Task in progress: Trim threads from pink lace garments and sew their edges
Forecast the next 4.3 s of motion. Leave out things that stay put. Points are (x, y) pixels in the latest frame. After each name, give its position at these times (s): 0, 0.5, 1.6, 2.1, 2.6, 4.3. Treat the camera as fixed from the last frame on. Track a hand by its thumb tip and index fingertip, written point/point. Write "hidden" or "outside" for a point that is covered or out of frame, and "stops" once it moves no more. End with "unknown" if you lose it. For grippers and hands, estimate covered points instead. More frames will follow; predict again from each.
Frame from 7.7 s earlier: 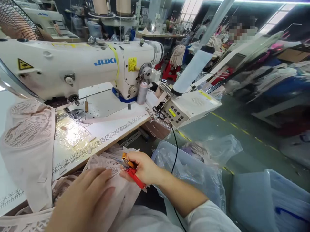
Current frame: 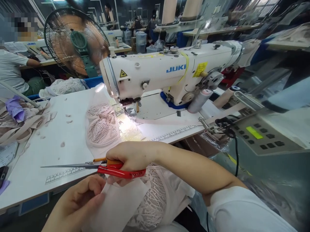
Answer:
red and orange handled scissors: (103, 168) (98, 175) (127, 191) (127, 184) (136, 177) (124, 198)
pink lace bra piece: (133, 203) (136, 203) (108, 211) (112, 210) (132, 209) (105, 222)
left hand: (107, 189)/(96, 202) (111, 187)/(105, 193) (98, 182)/(97, 190) (97, 179)/(98, 188) (117, 198)/(119, 196) (61, 194)/(61, 198)
right hand: (115, 183)/(121, 171) (115, 183)/(118, 173) (132, 213)/(139, 201) (124, 211)/(139, 191) (133, 195)/(138, 188) (133, 192)/(140, 190)

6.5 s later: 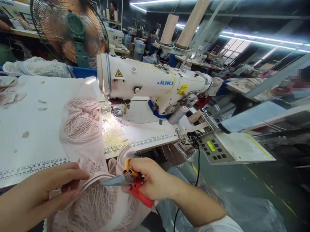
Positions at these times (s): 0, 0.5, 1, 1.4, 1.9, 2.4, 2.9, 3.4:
red and orange handled scissors: (130, 180) (124, 192) (126, 188) (109, 179) (100, 176) (92, 186) (72, 190) (97, 127)
pink lace bra piece: (99, 203) (94, 208) (91, 207) (68, 207) (64, 214) (61, 219) (61, 214) outside
right hand: (127, 189)/(141, 180) (120, 198)/(133, 191) (114, 191)/(122, 192) (94, 197)/(107, 184) (102, 190)/(102, 176) (84, 209)/(99, 185) (62, 214)/(82, 190) (92, 136)/(100, 131)

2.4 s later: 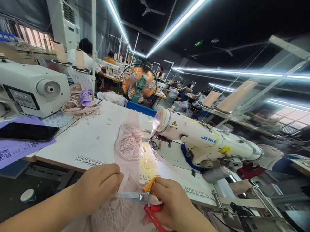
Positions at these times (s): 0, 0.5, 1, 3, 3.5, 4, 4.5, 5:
red and orange handled scissors: (146, 198) (137, 192) (143, 149) (163, 180) (179, 216) (168, 185) (172, 178) (171, 177)
pink lace bra piece: (119, 213) (117, 208) (82, 139) (101, 128) stops
pink lace bra piece: (129, 145) (129, 145) (128, 143) (142, 198) outside (147, 222) (152, 227) (152, 224)
left hand: (113, 177)/(120, 180) (108, 173)/(117, 179) (95, 104)/(89, 104) unknown
right hand: (139, 215)/(150, 201) (131, 207)/(143, 197) (138, 155)/(143, 153) (159, 193)/(171, 188) (178, 228)/(192, 218) (171, 195)/(179, 193) (174, 191)/(185, 190) (175, 191)/(184, 188)

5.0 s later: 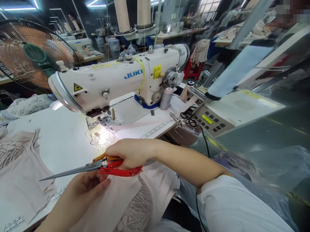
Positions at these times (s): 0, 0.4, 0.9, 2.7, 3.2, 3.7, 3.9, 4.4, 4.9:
red and orange handled scissors: (101, 166) (124, 154) (124, 181) (103, 202) (117, 190) (113, 175) (111, 168) (106, 164) (114, 182)
pink lace bra piece: (126, 203) (117, 199) (109, 209) outside outside (87, 231) (103, 217) (103, 211) (97, 210)
left hand: (113, 179)/(108, 183) (100, 176)/(103, 181) (94, 178)/(100, 184) (99, 210)/(109, 207) (39, 225)/(53, 215) (83, 195)/(75, 168) (91, 191)/(77, 167) (98, 183)/(100, 196) (97, 179)/(94, 189)
right hand: (118, 169)/(119, 163) (119, 174)/(121, 160) (128, 205)/(135, 184) (105, 208)/(120, 194) (115, 204)/(126, 190) unknown

